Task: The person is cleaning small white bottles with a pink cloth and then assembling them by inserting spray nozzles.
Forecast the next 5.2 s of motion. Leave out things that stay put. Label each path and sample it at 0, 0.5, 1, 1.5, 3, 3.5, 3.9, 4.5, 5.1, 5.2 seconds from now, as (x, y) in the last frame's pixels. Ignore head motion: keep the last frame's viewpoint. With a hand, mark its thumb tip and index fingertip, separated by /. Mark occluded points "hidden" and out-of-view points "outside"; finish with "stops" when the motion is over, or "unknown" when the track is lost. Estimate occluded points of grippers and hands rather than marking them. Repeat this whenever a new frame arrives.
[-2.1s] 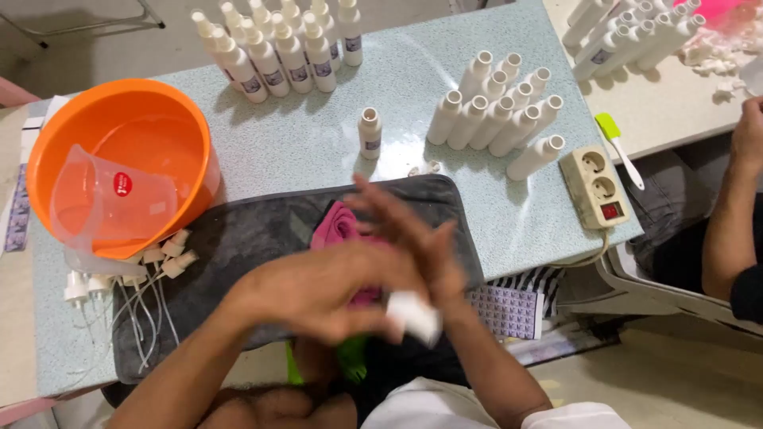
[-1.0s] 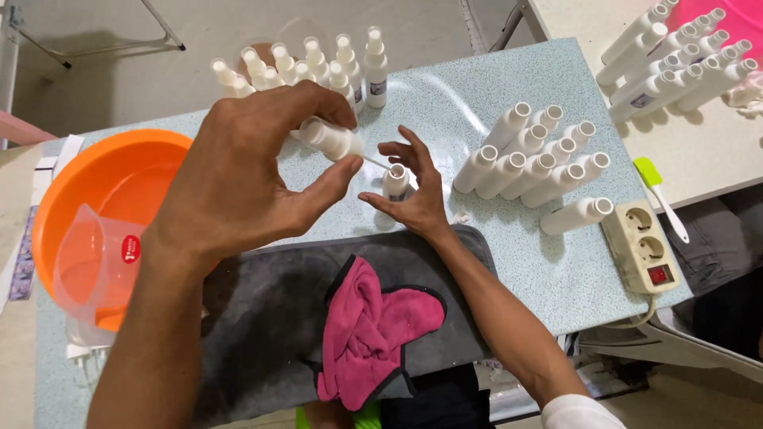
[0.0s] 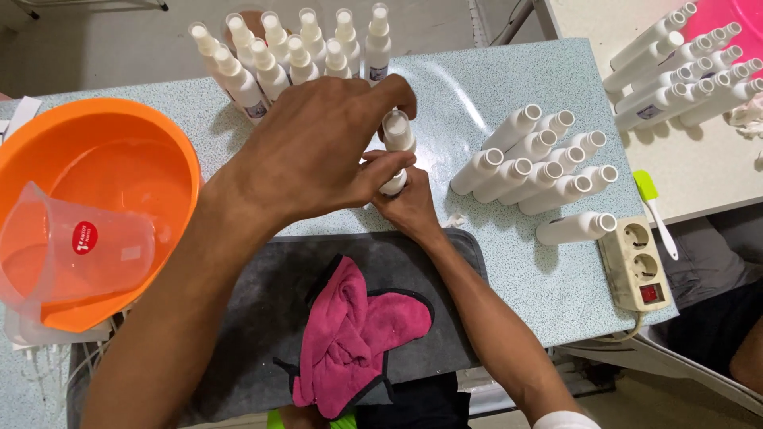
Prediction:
white spray nozzle: (398, 132) (396, 153) (396, 158) (397, 165) hidden (395, 167) (395, 173) (396, 174) hidden hidden
left hand: (402, 161)/(400, 116) (398, 170)/(400, 149) (387, 168)/(391, 156) (389, 177)/(399, 156) (378, 176)/(404, 186) (382, 190)/(404, 151) (381, 186)/(400, 163) (381, 186)/(393, 165) (377, 187)/(395, 171) (378, 189)/(392, 164)
right hand: (365, 186)/(363, 161) (368, 184)/(378, 189) (372, 183)/(385, 184) (374, 186)/(380, 184) (406, 187)/(400, 181) (398, 172)/(380, 158) (413, 167)/(386, 157) stops

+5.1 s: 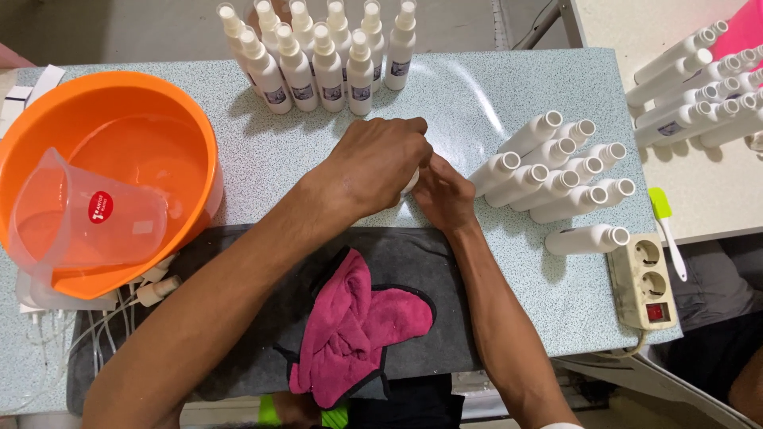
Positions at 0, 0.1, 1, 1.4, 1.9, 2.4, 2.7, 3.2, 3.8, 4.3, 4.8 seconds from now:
white labelled bottle: (408, 185) (407, 185) (407, 184) (406, 184) (404, 184) (413, 197) (431, 174) (402, 213) (403, 213) (425, 214) (421, 213)
white spray nozzle: hidden hidden (411, 164) (416, 163) (409, 168) (416, 164) (420, 162) (405, 166) (410, 167) (439, 169) (440, 155)
left hand: (391, 181)/(411, 166) (392, 184)/(409, 160) (387, 183)/(415, 135) (404, 175)/(404, 157) (392, 182)/(410, 171) (399, 194)/(417, 186) (418, 188)/(412, 143) (430, 173)/(389, 185) (449, 171)/(391, 194) (464, 171)/(413, 202) (353, 278)/(347, 264)
right hand: (433, 170)/(401, 153) (432, 170)/(401, 152) (423, 170)/(396, 154) (442, 157)/(401, 165) (388, 230)/(380, 168) (389, 216)/(382, 176) (395, 201)/(398, 168) (390, 210)/(381, 199) (381, 211)/(393, 188) (425, 227)/(394, 222) (413, 210)/(373, 169)

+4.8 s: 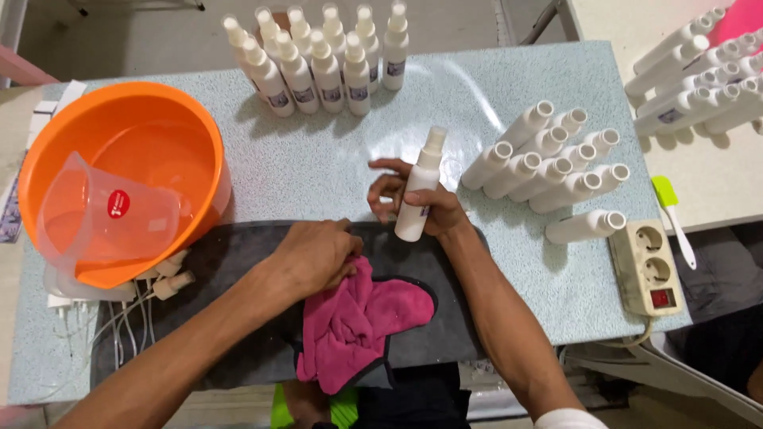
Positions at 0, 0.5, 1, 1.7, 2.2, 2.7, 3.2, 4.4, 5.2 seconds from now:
white labelled bottle: (416, 204) (400, 218) (391, 224) (399, 222) (412, 210) (407, 200) (399, 208) (374, 195) (373, 201)
white spray nozzle: (433, 147) (398, 174) (400, 172) (404, 161) (413, 150) (404, 157) (406, 152) (364, 165) (356, 166)
pink and grey cloth: (355, 319) (360, 265) (362, 275) (367, 268) (377, 286) (379, 270) (363, 266) (363, 280) (360, 264)
left hand: (354, 269)/(349, 257) (366, 187)/(354, 178) (387, 201)/(378, 190) (394, 185)/(379, 183) (412, 225)/(400, 217) (401, 198)/(405, 186) (373, 200)/(391, 205) (370, 205)/(379, 209) (367, 181)/(370, 173)
right hand: (407, 200)/(369, 164) (381, 242)/(358, 194) (364, 238)/(345, 201) (400, 179)/(360, 182) (442, 163)/(359, 134) (428, 221)/(354, 150) (383, 207)/(366, 156) (355, 212)/(355, 193) (348, 205)/(361, 152)

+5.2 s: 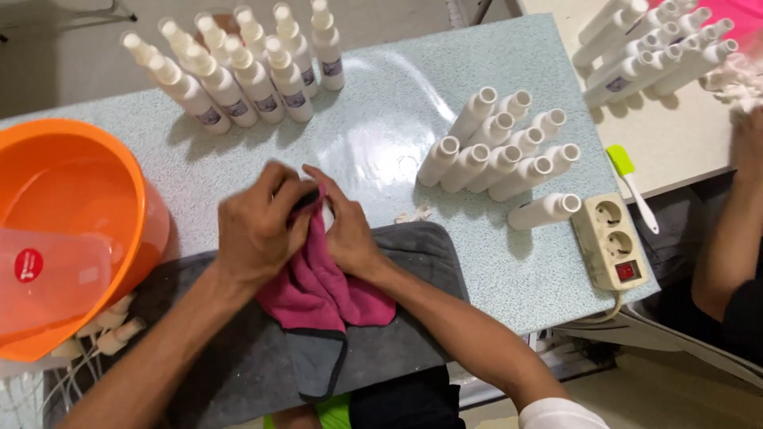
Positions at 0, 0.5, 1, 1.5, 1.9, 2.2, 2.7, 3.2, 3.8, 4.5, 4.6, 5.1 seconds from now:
pink and grey cloth: (317, 286) (323, 285) (327, 288) (326, 286) (327, 281) (324, 279) (338, 286) (330, 282) (336, 289) (331, 285) (325, 281) (334, 289)
left hand: (312, 198)/(313, 188) (316, 209)/(322, 205) (315, 213)/(320, 208) (305, 200)/(308, 196) (318, 188)/(297, 193) (308, 182)/(293, 186) (326, 214)/(331, 214) (321, 193)/(310, 191) (327, 220)/(327, 212) (321, 205)/(317, 206) (301, 182)/(302, 186) (327, 221)/(329, 213)
right hand: (299, 222)/(305, 164) (300, 236)/(310, 166) (297, 240)/(301, 181) (307, 229)/(303, 174) (303, 223)/(306, 185) (297, 228)/(304, 189) (312, 220)/(307, 195) (307, 221)/(304, 192) (308, 227)/(310, 208) (306, 225)/(300, 206) (301, 227)/(297, 200) (321, 223)/(304, 205)

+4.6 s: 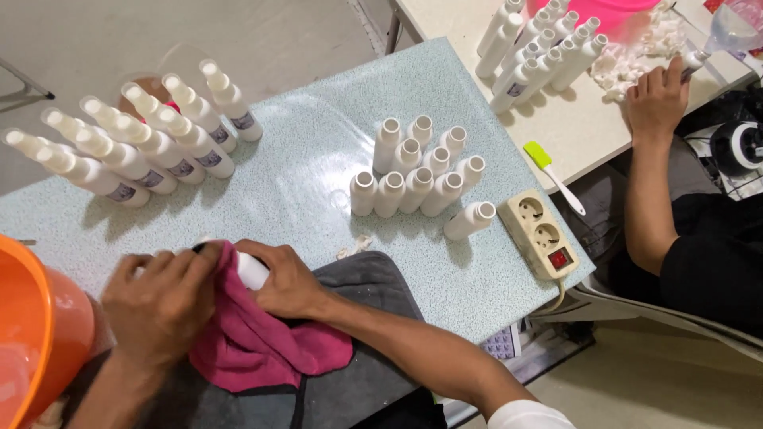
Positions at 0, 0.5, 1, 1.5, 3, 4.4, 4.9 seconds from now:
white labelled bottle: (250, 271) (247, 262) (249, 272) (254, 268) (266, 291) (296, 250) (302, 246)
white spray nozzle: (209, 243) (215, 249) (214, 249) (213, 249) (240, 237) (292, 187) (300, 187)
pink and grey cloth: (259, 340) (271, 345) (256, 337) (270, 341) (270, 341) (279, 326) (283, 348)
left hand: (215, 244)/(217, 248) (251, 277)/(253, 269) (223, 252)/(217, 249) (240, 277)/(249, 267) (212, 266)/(221, 261) (293, 344)/(295, 331) (265, 325)/(258, 347)
right hand: (228, 288)/(220, 261) (250, 278)/(229, 264) (230, 290)/(217, 258) (243, 278)/(226, 269) (239, 304)/(199, 248) (299, 193)/(250, 208) (314, 184)/(268, 204)

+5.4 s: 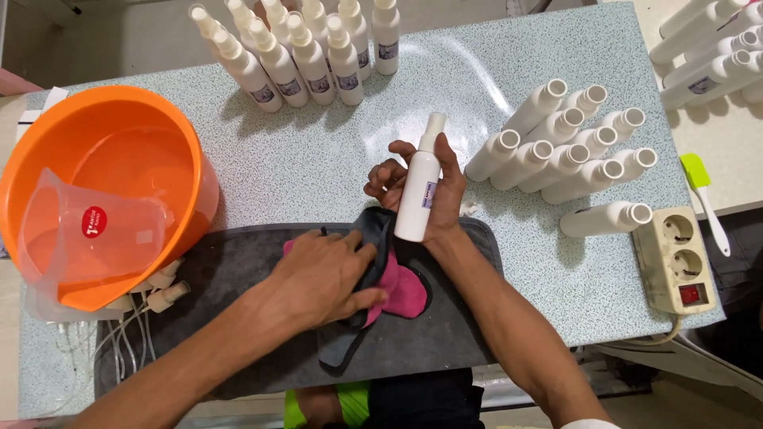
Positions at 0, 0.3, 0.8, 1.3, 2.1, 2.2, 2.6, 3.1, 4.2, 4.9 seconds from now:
white labelled bottle: (417, 198) (410, 201) (405, 201) (528, 304) (509, 321) (510, 316) (494, 304) (378, 170) (397, 156) (381, 181)
white spray nozzle: (433, 132) (422, 135) (419, 132) (559, 256) (509, 297) (508, 293) (512, 262) (388, 101) (403, 119) (382, 126)
white tissue scraps: (469, 209) (469, 209) (469, 209) (469, 209) (468, 220) (470, 216) (413, 229) (357, 183) (390, 110) (372, 103)
left hand: (381, 296)/(365, 259) (376, 288)/(349, 270) (370, 256)/(360, 254) (446, 247)/(437, 214) (449, 242)/(467, 232) (450, 237)/(469, 227) (409, 224)/(418, 219) (354, 190)/(360, 195) (397, 172)/(391, 130) (410, 179)/(369, 118)
right hand: (447, 138)/(394, 148) (436, 141)/(382, 148) (398, 158)/(375, 141) (480, 292)/(488, 247) (472, 304)/(481, 288) (473, 301)/(481, 281) (463, 277)/(467, 223) (373, 108)/(338, 111) (418, 116)/(373, 92) (386, 131)/(342, 119)

